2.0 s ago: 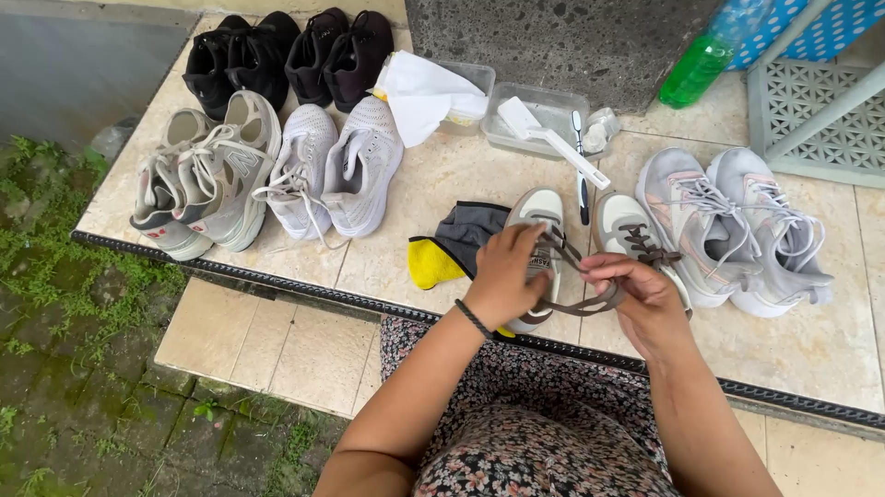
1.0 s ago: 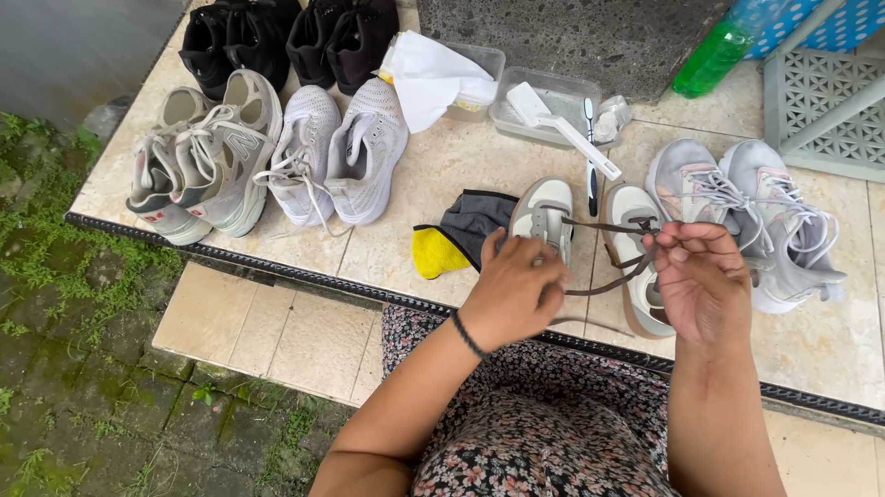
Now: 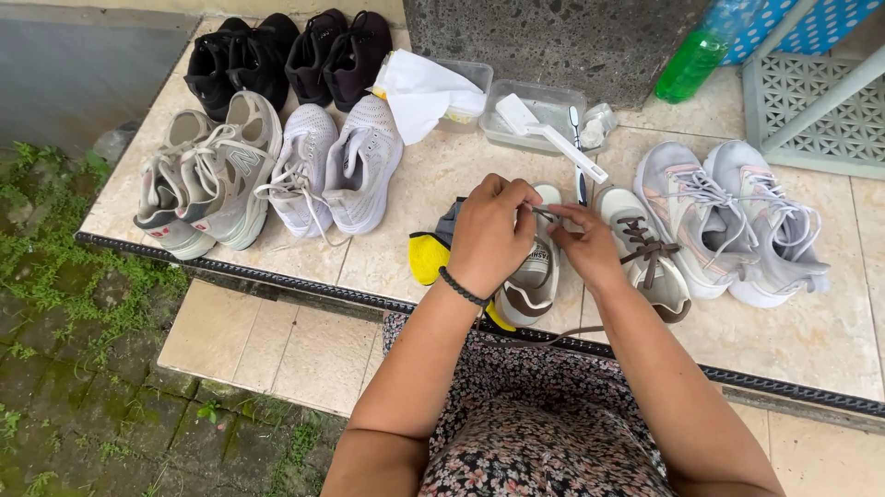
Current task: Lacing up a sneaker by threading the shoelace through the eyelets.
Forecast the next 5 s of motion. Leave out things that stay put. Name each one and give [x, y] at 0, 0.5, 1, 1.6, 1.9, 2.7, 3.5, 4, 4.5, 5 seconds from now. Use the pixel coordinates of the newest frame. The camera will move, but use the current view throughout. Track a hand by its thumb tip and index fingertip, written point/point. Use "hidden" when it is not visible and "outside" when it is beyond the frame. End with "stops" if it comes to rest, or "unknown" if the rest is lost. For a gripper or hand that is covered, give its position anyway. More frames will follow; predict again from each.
brown shoelace: [545, 214] [511, 202] [500, 198] [551, 201] [568, 184] [567, 232] [548, 212] [526, 230] stops
left hand: [522, 208]/[534, 204] [459, 177]/[473, 176] [453, 180]/[465, 179] [524, 187]/[527, 223] [464, 165]/[466, 196] [539, 206]/[529, 216] [549, 248]/[533, 217] [508, 228]/[511, 199] [505, 231]/[510, 206] [515, 225]/[514, 206]
right hand: [551, 222]/[552, 205] [556, 214]/[545, 218] [535, 221]/[531, 240] [583, 194]/[570, 210] [680, 196]/[680, 209] [578, 216]/[592, 183] [551, 210]/[552, 208] [543, 224]/[541, 224] stops

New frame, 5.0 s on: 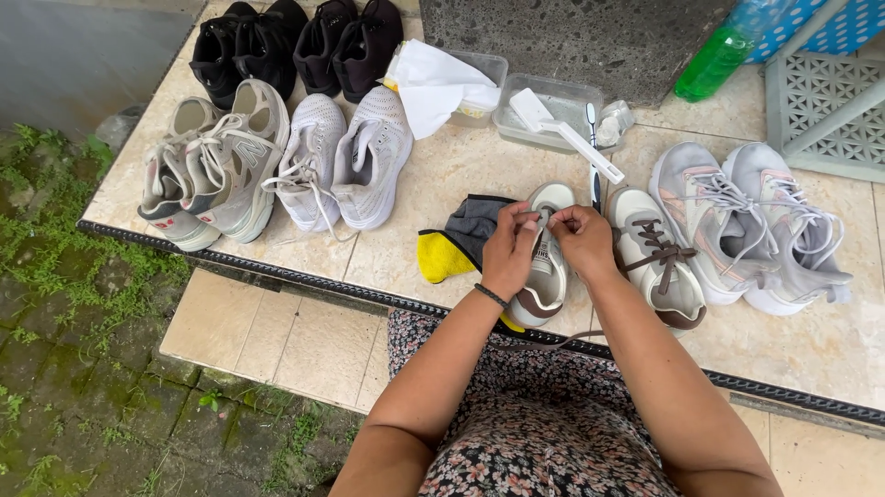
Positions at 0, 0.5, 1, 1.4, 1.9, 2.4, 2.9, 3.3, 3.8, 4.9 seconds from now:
brown shoelace: [539, 232] [540, 218] [559, 225] [558, 223] [562, 220] stops
left hand: [528, 224]/[527, 205] [533, 215]/[535, 216] [501, 212]/[509, 215] [499, 213]/[505, 216] [532, 218]/[532, 216] [499, 216]/[501, 214] [513, 214]/[514, 205] [532, 218]/[527, 219] [502, 211]/[506, 216] [524, 213]/[520, 220]
right hand: [554, 221]/[551, 222] [555, 221]/[549, 214] [536, 249]/[590, 219] [548, 267]/[575, 263] [551, 271]/[577, 232] [557, 273]/[581, 235] stops

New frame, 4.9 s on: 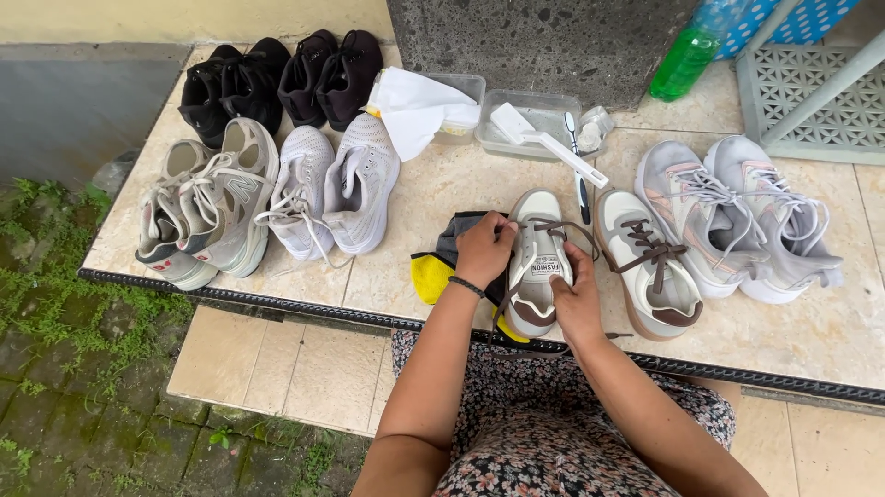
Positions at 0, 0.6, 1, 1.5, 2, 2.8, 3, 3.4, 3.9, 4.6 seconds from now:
brown shoelace: [546, 225] [531, 226] [529, 228] [540, 226] [527, 225] [537, 223] [534, 223] [520, 226] [535, 230] [536, 227]
left hand: [513, 225]/[510, 233] [457, 209]/[463, 216] [458, 218]/[447, 207] [516, 227]/[512, 232] [484, 222]/[486, 226] [516, 228]/[512, 232] [504, 229]/[500, 237] [480, 224]/[480, 231] [510, 228]/[516, 218] [514, 223]/[511, 227]
right hand: [554, 280]/[570, 244] [553, 280]/[568, 248] [554, 281]/[568, 248] [555, 279]/[572, 256] [555, 278]/[569, 256] [548, 256]/[563, 236] stops

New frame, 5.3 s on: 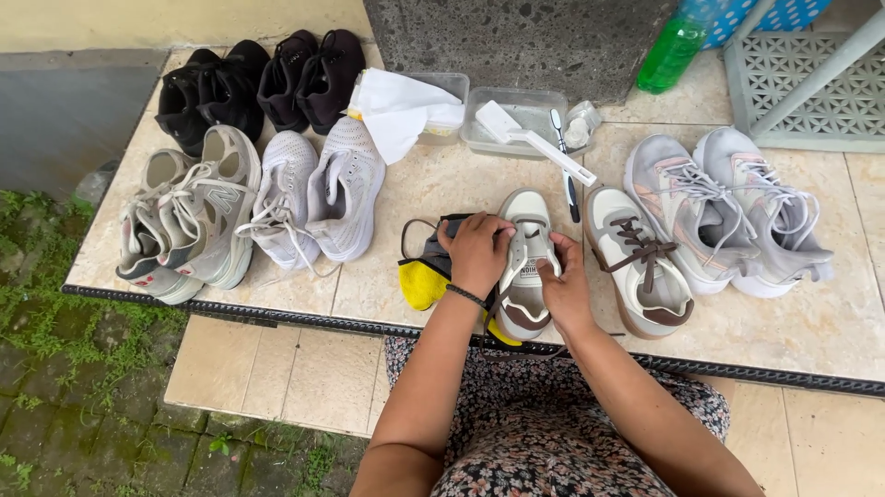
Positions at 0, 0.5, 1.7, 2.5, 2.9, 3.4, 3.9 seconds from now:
brown shoelace: [528, 226] [525, 225] [525, 225] [528, 268] [553, 266] [581, 238] [559, 241]
left hand: [508, 229]/[505, 227] [504, 228]/[504, 230] [497, 218]/[501, 222] [502, 223]/[501, 229] [498, 224]/[499, 230] [496, 226]/[501, 226] [538, 253]/[544, 206]
right hand: [541, 259]/[553, 234] [540, 261]/[552, 235] [536, 262]/[528, 252] [535, 249]/[536, 256] [564, 237]/[562, 232] [600, 216]/[601, 199] [569, 247]/[569, 220]

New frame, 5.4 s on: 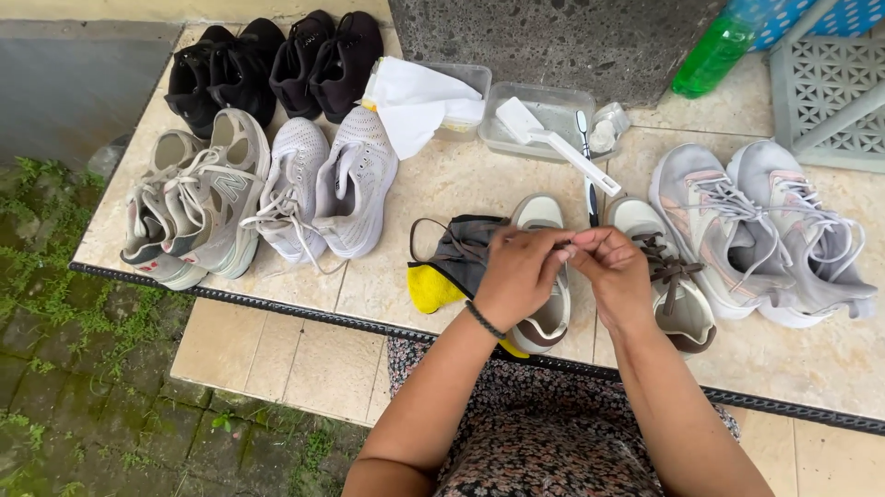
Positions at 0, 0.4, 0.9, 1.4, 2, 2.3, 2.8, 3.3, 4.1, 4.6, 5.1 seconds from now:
brown shoelace: [567, 246] [549, 233] [546, 237] [549, 241] [549, 242] [549, 241] [561, 244] [563, 241] [572, 242] [584, 227] [560, 238]
left hand: [565, 252]/[573, 235] [534, 225]/[543, 219] [540, 238]/[543, 235] [545, 242]/[545, 237] [547, 245]/[542, 240] [546, 245]/[543, 241] [548, 242]/[543, 238] [552, 243]/[551, 227] [553, 256]/[561, 241] [551, 255]/[556, 240] [548, 253]/[549, 239]
right hand: [562, 249]/[572, 236] [542, 272]/[571, 230] [573, 265]/[573, 236] [575, 252]/[568, 243] [576, 251]/[570, 240] [573, 252]/[568, 237] [568, 254]/[566, 239] [570, 240]/[569, 237] [584, 236]/[583, 237] [583, 228]/[582, 229] [555, 238]/[559, 239]

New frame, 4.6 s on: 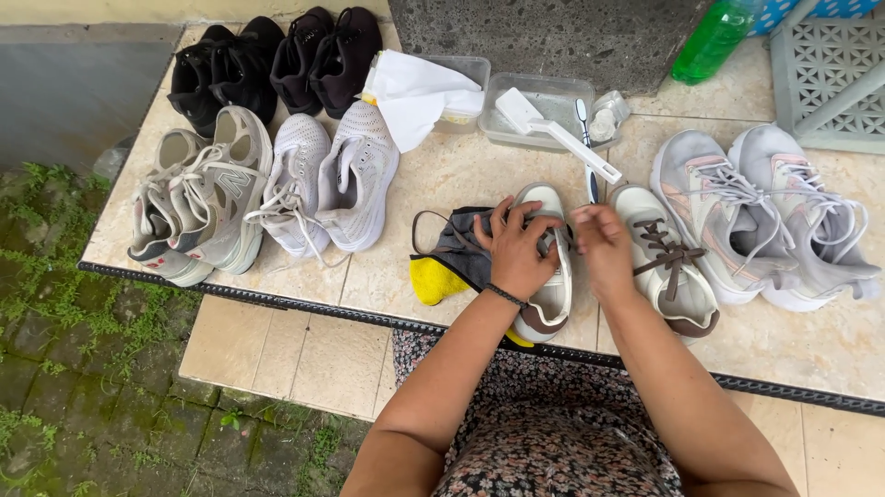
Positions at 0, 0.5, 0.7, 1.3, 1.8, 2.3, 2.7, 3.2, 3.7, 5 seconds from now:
brown shoelace: [585, 214] [561, 226] [563, 228] [564, 226] [563, 233] [565, 221] [566, 225] [581, 223] stops
left hand: [553, 242]/[557, 227] [549, 241]/[550, 226] [550, 239]/[549, 223] [547, 240]/[543, 214] stops
right hand: [584, 214]/[583, 215] [556, 226]/[560, 226] [563, 220]/[560, 228] [566, 218]/[572, 220] [559, 225]/[563, 230] [577, 214]/[580, 210] [568, 222]/[574, 227] [606, 212]/[602, 212] [556, 224]/[556, 221] [558, 225]/[559, 222]

